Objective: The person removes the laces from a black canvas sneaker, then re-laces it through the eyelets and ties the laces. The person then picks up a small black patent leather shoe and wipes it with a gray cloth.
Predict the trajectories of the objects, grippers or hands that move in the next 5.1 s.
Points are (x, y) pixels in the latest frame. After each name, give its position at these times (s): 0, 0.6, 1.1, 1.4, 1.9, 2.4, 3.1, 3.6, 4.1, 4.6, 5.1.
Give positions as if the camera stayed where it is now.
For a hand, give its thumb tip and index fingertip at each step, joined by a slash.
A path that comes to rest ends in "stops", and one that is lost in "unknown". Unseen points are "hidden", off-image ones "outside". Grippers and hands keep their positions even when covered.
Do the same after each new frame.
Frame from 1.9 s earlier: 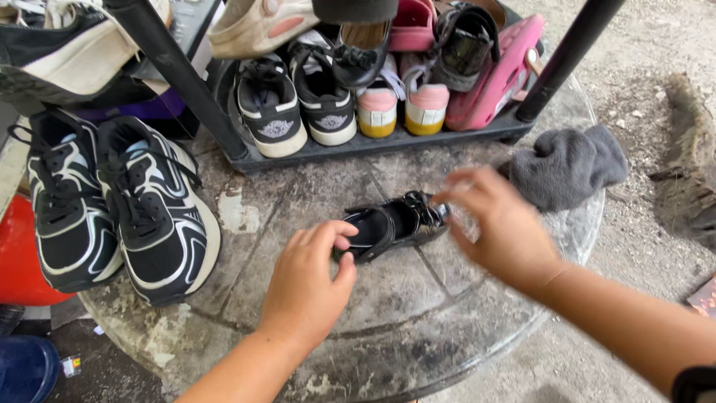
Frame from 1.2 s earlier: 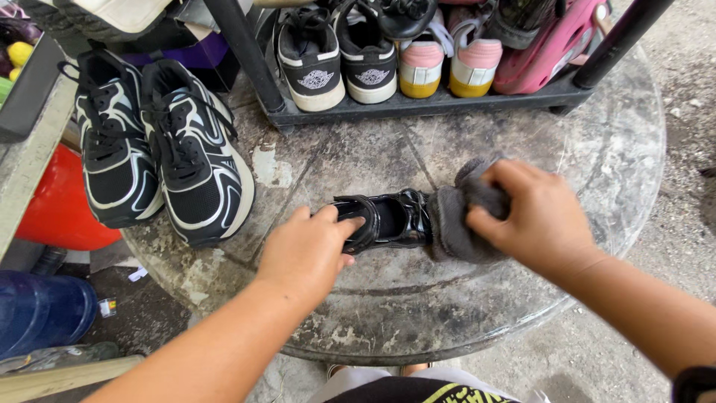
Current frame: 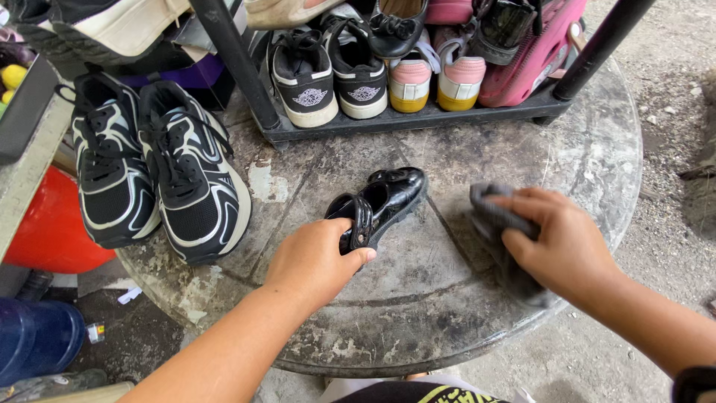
small black patent leather shoe: (378, 208) (384, 206) (396, 209) (389, 213) (380, 218) (376, 227) (380, 224) (380, 225) (374, 231) (360, 231) (387, 185)
gray cloth: (509, 241) (454, 228) (438, 246) (428, 262) (437, 240) (434, 244) (453, 237) (446, 208) (476, 224) (424, 206) (480, 173)
left hand: (370, 255)/(349, 232) (380, 252)/(358, 242) (383, 259)/(377, 253) (376, 266)/(374, 258) (376, 273)/(368, 272) (374, 278)/(363, 274) (377, 279)/(364, 270) (376, 278)/(364, 265) (357, 188)/(338, 206) (309, 181)/(315, 211) (329, 107)/(383, 151)
right hand: (506, 238)/(486, 201) (449, 214)/(426, 170) (427, 239)/(422, 197) (434, 265)/(417, 209) (440, 248)/(403, 206) (436, 238)/(410, 200) (457, 231)/(431, 210) (459, 227)/(429, 197) (472, 174)/(478, 165) (456, 235)/(416, 201) (476, 104)/(452, 77)

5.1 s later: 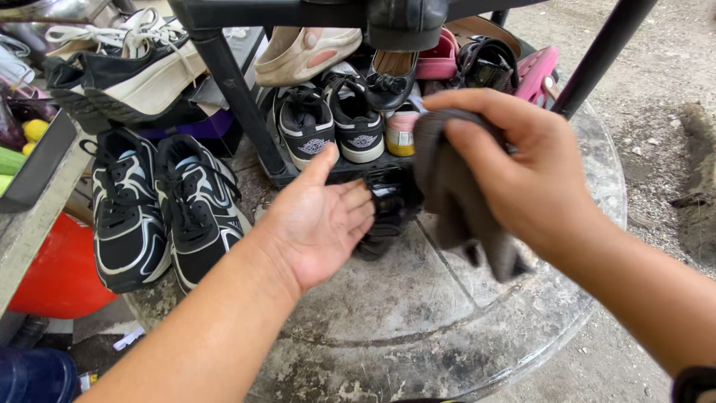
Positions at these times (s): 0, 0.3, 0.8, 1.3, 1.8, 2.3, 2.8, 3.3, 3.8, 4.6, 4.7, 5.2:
small black patent leather shoe: (384, 210) (372, 217) (390, 220) (352, 209) (355, 240) (370, 254) (371, 266) (386, 268) (398, 259) (382, 239) (374, 241) (379, 250)
gray cloth: (461, 193) (391, 201) (430, 202) (434, 214) (437, 253) (396, 226) (407, 238) (433, 240) (460, 198) (478, 267) (488, 260) (484, 274)
left hand: (330, 143)/(379, 181) (366, 140)/(381, 151) (420, 165)/(412, 167) (339, 186)/(317, 203) (296, 221)/(304, 227) (323, 233)/(342, 241) (332, 202)/(367, 244) (318, 215)/(357, 247) (376, 285)/(348, 214) (365, 289)/(334, 237) (377, 292)/(328, 241) (382, 293)/(333, 246)
right hand: (455, 138)/(434, 117) (383, 202)/(363, 160) (437, 157)/(428, 129) (428, 181)/(438, 132) (444, 275)/(421, 249) (404, 255)/(363, 237) (393, 251)/(355, 217) (410, 268)/(366, 257) (468, 220)/(433, 190) (449, 325)/(422, 303) (446, 286)/(447, 270) (355, 259)/(355, 243)

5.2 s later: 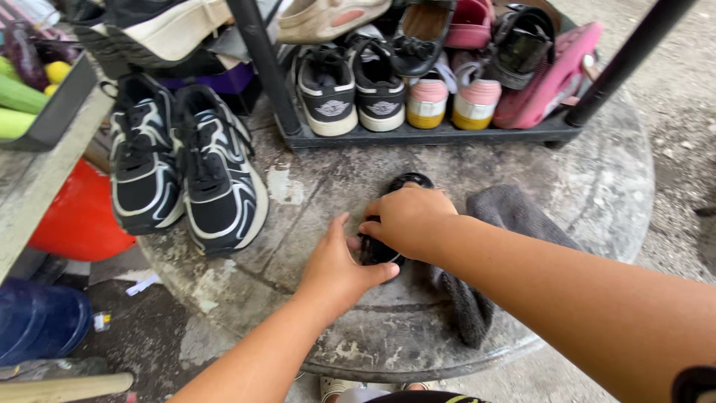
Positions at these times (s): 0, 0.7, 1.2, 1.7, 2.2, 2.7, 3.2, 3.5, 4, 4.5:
small black patent leather shoe: (392, 227) (382, 258) (358, 220) (345, 184) (368, 192) (379, 197) (378, 217) (343, 166) (345, 167) (361, 170)
gray cloth: (498, 252) (498, 252) (491, 268) (496, 247) (455, 269) (451, 258) (453, 286) (446, 279) (441, 294) (417, 304)
left hand: (391, 270)/(346, 219) (366, 186)/(397, 215) (347, 167)/(364, 191) (321, 124)/(354, 144) (334, 125)/(377, 158) (346, 119)/(389, 151) (354, 149)/(365, 168) (321, 103)/(330, 115) (325, 107)/(337, 117) (354, 113)/(348, 96)
right hand: (366, 233)/(368, 218) (377, 220)/(384, 209) (512, 195)/(512, 200) (558, 161)/(545, 169) (393, 230)/(372, 204) (385, 187)/(377, 149) (397, 217)/(393, 196) (393, 254)/(359, 235) (375, 256)/(362, 238) (351, 255)/(350, 220)

